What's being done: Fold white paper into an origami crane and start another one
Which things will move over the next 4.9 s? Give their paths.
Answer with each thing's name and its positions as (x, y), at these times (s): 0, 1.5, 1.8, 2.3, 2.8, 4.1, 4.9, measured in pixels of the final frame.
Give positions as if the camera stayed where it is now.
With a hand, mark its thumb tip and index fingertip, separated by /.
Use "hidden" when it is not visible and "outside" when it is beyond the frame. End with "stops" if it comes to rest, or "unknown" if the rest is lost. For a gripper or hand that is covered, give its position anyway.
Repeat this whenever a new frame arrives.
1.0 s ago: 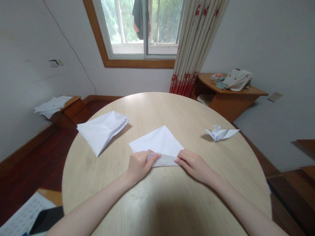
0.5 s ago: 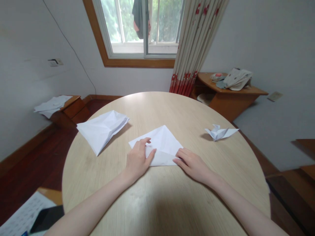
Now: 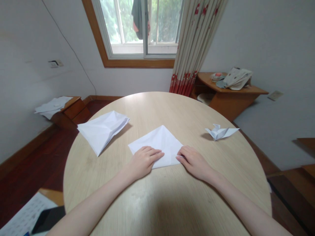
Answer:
white origami paper sheet: (158, 146) (151, 196) stops
left hand: (154, 158)/(165, 155) (172, 175)/(164, 180) (170, 177)/(164, 179) (170, 176)/(164, 179) (169, 175)/(163, 179) stops
right hand: (177, 155)/(180, 160) (172, 166)/(171, 168) (171, 167)/(172, 165) (176, 160)/(176, 161) (181, 154)/(182, 155) (180, 184)/(185, 184) (182, 171)/(187, 173)

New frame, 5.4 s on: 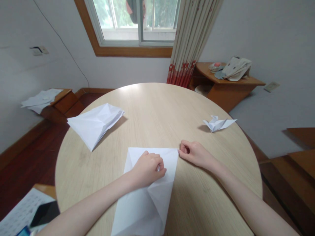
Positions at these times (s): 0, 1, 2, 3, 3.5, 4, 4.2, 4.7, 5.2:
white origami paper sheet: (147, 189) (147, 190) (149, 182) (153, 173) (154, 171) (163, 154) (163, 154) (163, 148) (162, 141)
left hand: (163, 168)/(160, 172) (163, 169)/(160, 172) (158, 167)/(158, 166) (158, 152)/(154, 158) (152, 147)/(150, 154) (154, 182)/(161, 148) (151, 192)/(161, 149) (141, 169)/(160, 161) (146, 146)/(151, 141)
right hand: (179, 151)/(183, 154) (176, 177)/(183, 178) (171, 160)/(177, 165) (175, 157)/(171, 158) (173, 157)/(160, 158) (181, 143)/(169, 143) (181, 145)/(167, 145) (177, 147)/(169, 145) (189, 141)/(172, 148)

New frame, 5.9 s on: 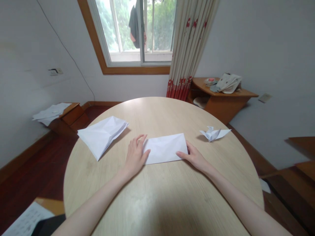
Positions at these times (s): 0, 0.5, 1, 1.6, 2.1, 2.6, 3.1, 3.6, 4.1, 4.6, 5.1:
left hand: (148, 148)/(147, 136) (155, 158)/(161, 149) (159, 160)/(157, 146) (161, 161)/(158, 146) (159, 161)/(159, 147) (150, 161)/(155, 149) (147, 164)/(152, 147) (147, 165)/(150, 146) (148, 164)/(150, 143) (149, 164)/(149, 138) (148, 159)/(150, 141)
right hand: (176, 151)/(175, 143) (175, 152)/(175, 137) (168, 159)/(167, 147) (165, 161)/(167, 146) (167, 161)/(167, 146) (174, 159)/(172, 144) (178, 158)/(174, 143) (180, 157)/(178, 142) (179, 155)/(177, 141) (176, 145)/(175, 137) (179, 142)/(179, 134)

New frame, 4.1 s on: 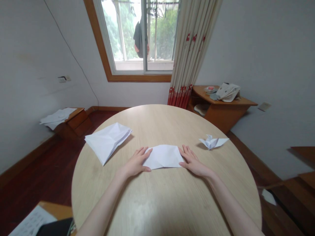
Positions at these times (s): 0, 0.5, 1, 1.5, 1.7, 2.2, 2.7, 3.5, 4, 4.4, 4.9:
white origami paper sheet: (164, 157) (164, 154) (164, 153) (161, 151) (162, 151) (161, 153) (165, 152) (163, 152) (161, 147) (165, 152) (161, 163)
left hand: (150, 170)/(152, 149) (151, 169)/(151, 144) (150, 165)/(152, 148) (145, 150)/(142, 140) (147, 150)/(146, 139) (153, 155)/(149, 141) (158, 161)/(153, 151) (148, 164)/(155, 161) (147, 155)/(150, 154) (148, 160)/(152, 160) (144, 169)/(151, 167)
right hand: (180, 162)/(178, 148) (177, 152)/(176, 144) (180, 149)/(180, 142) (179, 150)/(178, 150) (181, 151)/(180, 151) (180, 162)/(173, 161) (182, 166)/(171, 163) (176, 167)/(168, 165) (195, 150)/(189, 145) (182, 157)/(183, 141) (178, 168)/(172, 162)

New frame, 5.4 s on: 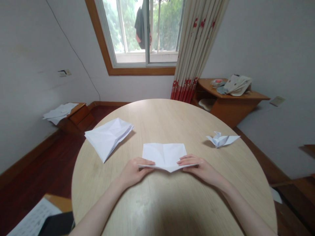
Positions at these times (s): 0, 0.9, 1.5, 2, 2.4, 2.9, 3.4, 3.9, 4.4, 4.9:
left hand: (152, 168)/(156, 165) (147, 159)/(143, 145) (159, 165)/(157, 151) (158, 165)/(157, 153) (154, 164)/(156, 154) (148, 165)/(148, 152) (146, 166)/(145, 150) (145, 167)/(145, 147) (146, 168)/(146, 145) (154, 171)/(157, 156)
right hand: (182, 168)/(178, 167) (179, 157)/(186, 142) (168, 166)/(170, 149) (170, 165)/(169, 149) (174, 163)/(169, 152) (182, 161)/(178, 146) (188, 160)/(184, 147) (189, 160)/(183, 148) (188, 159)/(182, 149) (184, 159)/(183, 150)

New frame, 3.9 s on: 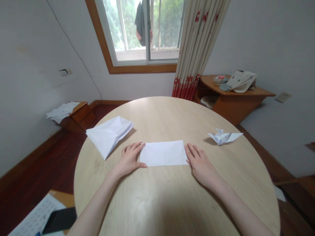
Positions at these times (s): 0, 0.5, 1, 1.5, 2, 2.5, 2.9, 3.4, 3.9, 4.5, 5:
white origami paper sheet: (164, 153) (164, 153) (165, 153) (164, 153) (165, 152) (165, 155) (167, 152) (168, 152) stops
left hand: (146, 164)/(146, 145) (147, 165)/(147, 143) (155, 168)/(158, 153) (159, 166)/(161, 160) (156, 166)/(161, 161) (162, 172)/(163, 164) (153, 156)/(148, 143) (143, 151)/(143, 144) (141, 150)/(144, 150) (142, 151)/(145, 153) (141, 151)/(140, 144)
right hand: (190, 158)/(184, 146) (189, 157)/(184, 147) (186, 157)/(184, 147) (189, 153)/(185, 147) (192, 147)/(188, 145) (185, 153)/(187, 144) (188, 151)/(189, 143) (192, 149)/(192, 147) (199, 148)/(198, 149) (195, 150)/(195, 152) (195, 151)/(196, 152)

